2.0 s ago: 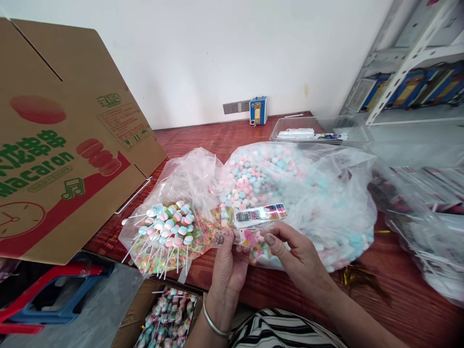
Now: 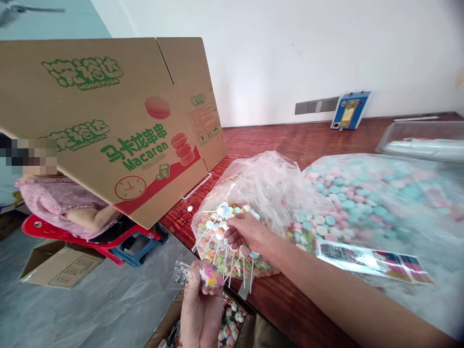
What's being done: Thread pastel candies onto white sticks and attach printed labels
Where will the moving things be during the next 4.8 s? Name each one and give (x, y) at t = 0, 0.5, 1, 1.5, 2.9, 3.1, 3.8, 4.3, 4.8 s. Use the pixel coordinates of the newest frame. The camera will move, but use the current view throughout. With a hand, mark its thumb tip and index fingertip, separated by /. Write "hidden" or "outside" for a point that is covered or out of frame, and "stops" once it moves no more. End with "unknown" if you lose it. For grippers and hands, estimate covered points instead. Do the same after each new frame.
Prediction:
clear printed candy wrapper: (199, 276) (218, 259) (312, 233) (326, 238) (348, 237) (348, 236) (344, 231) (373, 238) (364, 238)
pastel candy skewer: hidden (241, 206) (407, 271) (413, 283) (393, 278) (391, 274) (387, 270) (397, 270) (395, 269)
left hand: (195, 267)/(199, 274) (211, 253)/(214, 258) (310, 221)/(308, 230) (334, 228)/(325, 233) (366, 226)/(365, 239) (368, 227)/(367, 240) (369, 226)/(360, 223) (404, 239)/(413, 259) (377, 225)/(383, 244)
right hand: (218, 223)/(219, 223) (249, 221)/(247, 230) outside/(463, 306) outside outside/(446, 341) (446, 334)/(442, 347) (436, 321)/(427, 342) (446, 331)/(417, 319) (448, 331)/(430, 324)

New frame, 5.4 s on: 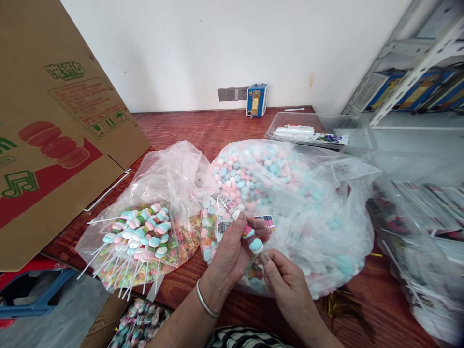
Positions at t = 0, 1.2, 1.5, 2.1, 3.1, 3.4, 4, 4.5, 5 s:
clear printed candy wrapper: (234, 215) (237, 216) (233, 215) (234, 214) (246, 221) (240, 220) (246, 222) (258, 219) (257, 219)
pastel candy skewer: (246, 229) (248, 230) (243, 228) (242, 225) (247, 224) (244, 225) (247, 224) (258, 221) (257, 219)
left hand: (241, 211)/(252, 218) (237, 201)/(245, 208) (235, 201)/(242, 207) (243, 199)/(244, 203) (251, 202)/(250, 198) (238, 195)/(245, 202) (248, 200)/(251, 202) (268, 221)/(272, 223) (271, 240)/(266, 235)
right hand: (262, 257)/(262, 273) (265, 261)/(259, 258) (264, 259)/(264, 278) (266, 260)/(261, 266) (271, 248)/(264, 264) (271, 265)/(263, 265) (267, 255)/(265, 268) (271, 248)/(264, 250) (278, 260)/(270, 270)

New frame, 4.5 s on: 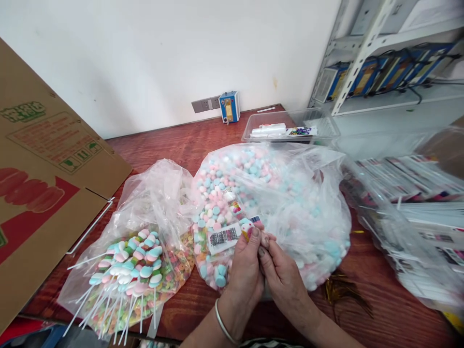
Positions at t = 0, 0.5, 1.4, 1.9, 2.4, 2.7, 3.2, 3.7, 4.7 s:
clear printed candy wrapper: (244, 224) (241, 225) (258, 244) (258, 254) (257, 265) (256, 260) (264, 257) (266, 258) (269, 250)
pastel candy skewer: (245, 226) (241, 225) (258, 244) (258, 254) (257, 265) (256, 260) (262, 251) (266, 258) (270, 253)
left hand: (253, 224)/(258, 225) (256, 244)/(253, 239) (267, 259)/(271, 266) (252, 250)/(261, 254) (259, 238)/(258, 245) (249, 235)/(260, 244) (257, 238)/(261, 235) (267, 244)/(267, 246) (295, 278)/(299, 275)
right hand: (260, 250)/(256, 254) (268, 261)/(263, 273) (271, 276)/(268, 274) (271, 289)/(263, 270) (269, 309)/(253, 283) (272, 305)/(256, 281) (283, 300)/(266, 275) (278, 300)/(262, 271) (295, 287)/(289, 292)

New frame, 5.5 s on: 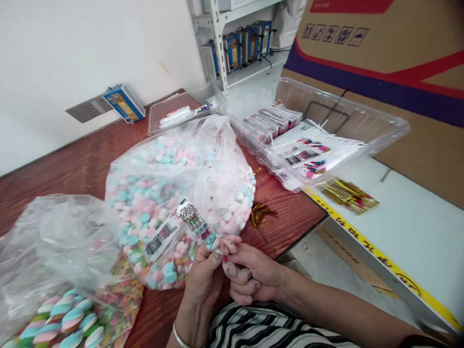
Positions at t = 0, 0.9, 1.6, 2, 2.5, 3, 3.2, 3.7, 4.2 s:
clear printed candy wrapper: (199, 225) (229, 214) (237, 207) (221, 198) (234, 199) (222, 196) (227, 199) (251, 243) (214, 247)
pastel candy skewer: (201, 228) (229, 214) (237, 207) (221, 200) (233, 202) (222, 198) (226, 201) (247, 241) (214, 249)
gold twist tie: hidden (272, 217) (228, 225) (223, 221) (226, 223) (217, 222) (219, 223) (221, 229) hidden
left hand: (224, 251)/(225, 253) (208, 235)/(217, 237) (227, 230)/(231, 228) (221, 220)/(222, 222) (224, 231)/(228, 220) (216, 226)/(222, 216) (217, 228)/(222, 214) (218, 228)/(231, 225) (127, 291)/(220, 250)
right hand: (221, 251)/(229, 269) (275, 225)/(275, 229) (232, 231)/(234, 241) (226, 220)/(227, 222) (231, 224)/(235, 232) (219, 229)/(217, 228) (216, 227)/(219, 235) (222, 233)/(230, 232) (225, 272)/(228, 286)

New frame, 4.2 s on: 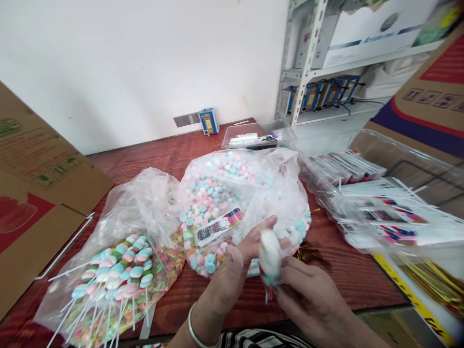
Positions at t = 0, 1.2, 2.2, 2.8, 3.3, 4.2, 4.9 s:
clear printed candy wrapper: hidden (217, 227) (220, 213) (220, 217) (228, 218) (248, 246) (221, 257)
clear printed candy wrapper: hidden hidden (221, 212) (217, 216) (215, 221) stops
right hand: (277, 283)/(277, 298) (231, 216)/(228, 210) (237, 202)/(235, 206) (241, 204)/(239, 194) (244, 216)/(234, 207) (261, 245)/(269, 262) (260, 265)/(252, 257)

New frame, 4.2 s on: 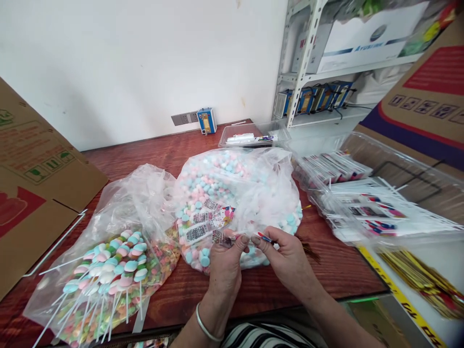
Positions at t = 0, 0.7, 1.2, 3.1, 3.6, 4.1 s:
clear printed candy wrapper: (241, 239) (215, 248) (231, 236) hidden hidden hidden
pastel candy skewer: hidden hidden hidden hidden (117, 241) (143, 200)
left hand: (246, 234)/(241, 240) (209, 245)/(209, 246) (230, 234)/(228, 235) unknown
right hand: (254, 237)/(261, 253) (252, 254)/(245, 247) (243, 244)/(245, 235) (75, 276)/(84, 286) (112, 252)/(124, 259) (186, 218)/(187, 227)

